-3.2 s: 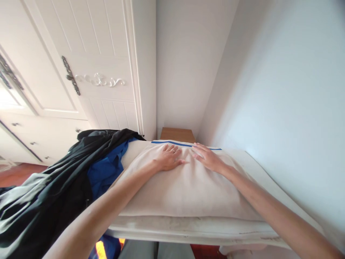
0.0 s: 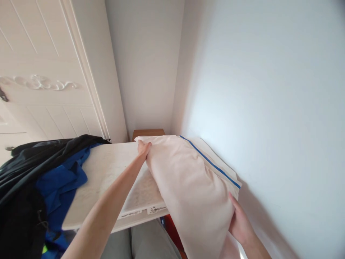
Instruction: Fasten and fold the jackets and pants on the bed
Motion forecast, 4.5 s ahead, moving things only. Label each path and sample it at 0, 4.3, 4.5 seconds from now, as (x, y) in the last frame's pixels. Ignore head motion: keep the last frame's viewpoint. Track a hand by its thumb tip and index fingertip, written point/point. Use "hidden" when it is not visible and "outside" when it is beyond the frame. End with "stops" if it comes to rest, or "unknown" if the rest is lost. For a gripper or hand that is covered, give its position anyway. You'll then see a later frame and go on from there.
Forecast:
cream garment with blue stripe: (193, 189) (195, 154) (196, 156)

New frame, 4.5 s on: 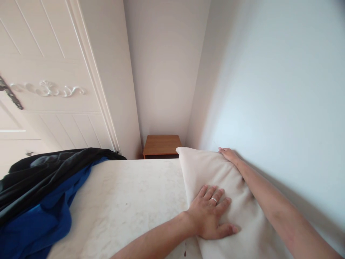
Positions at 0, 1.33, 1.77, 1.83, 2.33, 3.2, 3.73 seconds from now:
cream garment with blue stripe: (234, 201) (232, 207) (230, 214) stops
black jacket with white stripes: (40, 178) (40, 178) (40, 178) (40, 178) (40, 178) outside outside
right hand: (218, 147)/(216, 153) (175, 158)/(174, 160) stops

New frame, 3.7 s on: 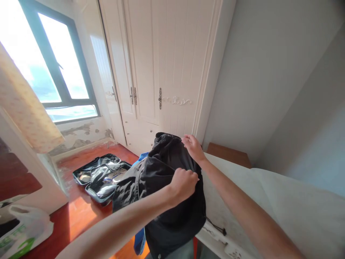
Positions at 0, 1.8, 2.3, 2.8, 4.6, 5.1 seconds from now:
black jacket with white stripes: (164, 191) hidden hidden (232, 220) (221, 153) (223, 119)
left hand: (196, 178)/(193, 183) (165, 174)/(158, 165) (179, 167)/(170, 150) (177, 167)/(177, 158) (179, 108)/(176, 103) unknown

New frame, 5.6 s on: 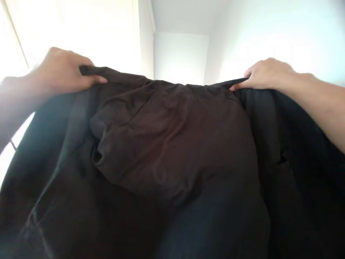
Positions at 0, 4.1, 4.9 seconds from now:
black jacket with white stripes: (170, 169) (217, 225) (296, 218)
right hand: (229, 84)/(248, 83) outside unknown

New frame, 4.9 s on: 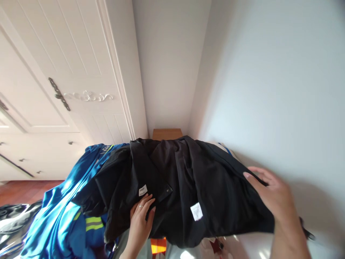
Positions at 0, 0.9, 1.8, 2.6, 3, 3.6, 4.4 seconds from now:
black jacket with white stripes: (178, 189) (154, 182) (159, 181) (156, 187) (158, 186) (159, 192) (156, 194)
left hand: (152, 207)/(155, 200) (149, 210)/(154, 207) (150, 209)/(154, 205) (155, 215)/(157, 209) (163, 207)/(166, 205) (161, 196)/(168, 194) (161, 215)/(164, 215)
right hand: (241, 174)/(242, 172) (181, 226)/(186, 197) (161, 220)/(166, 205) (178, 206)/(181, 196) (181, 202)/(185, 193) (175, 221)/(177, 210) (177, 227)/(179, 220)

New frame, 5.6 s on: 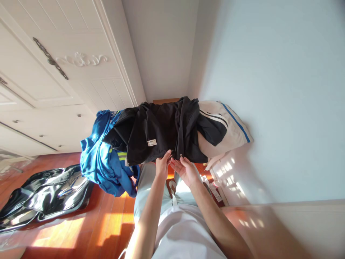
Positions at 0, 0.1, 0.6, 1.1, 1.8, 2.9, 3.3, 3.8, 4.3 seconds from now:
left hand: (171, 151)/(171, 152) (173, 150)/(172, 151) (173, 153)/(172, 153) (171, 155)/(170, 155) (172, 157)/(170, 157) (173, 157)/(172, 158) (173, 158)/(171, 159) (174, 159)/(175, 161) (176, 159)/(176, 163)

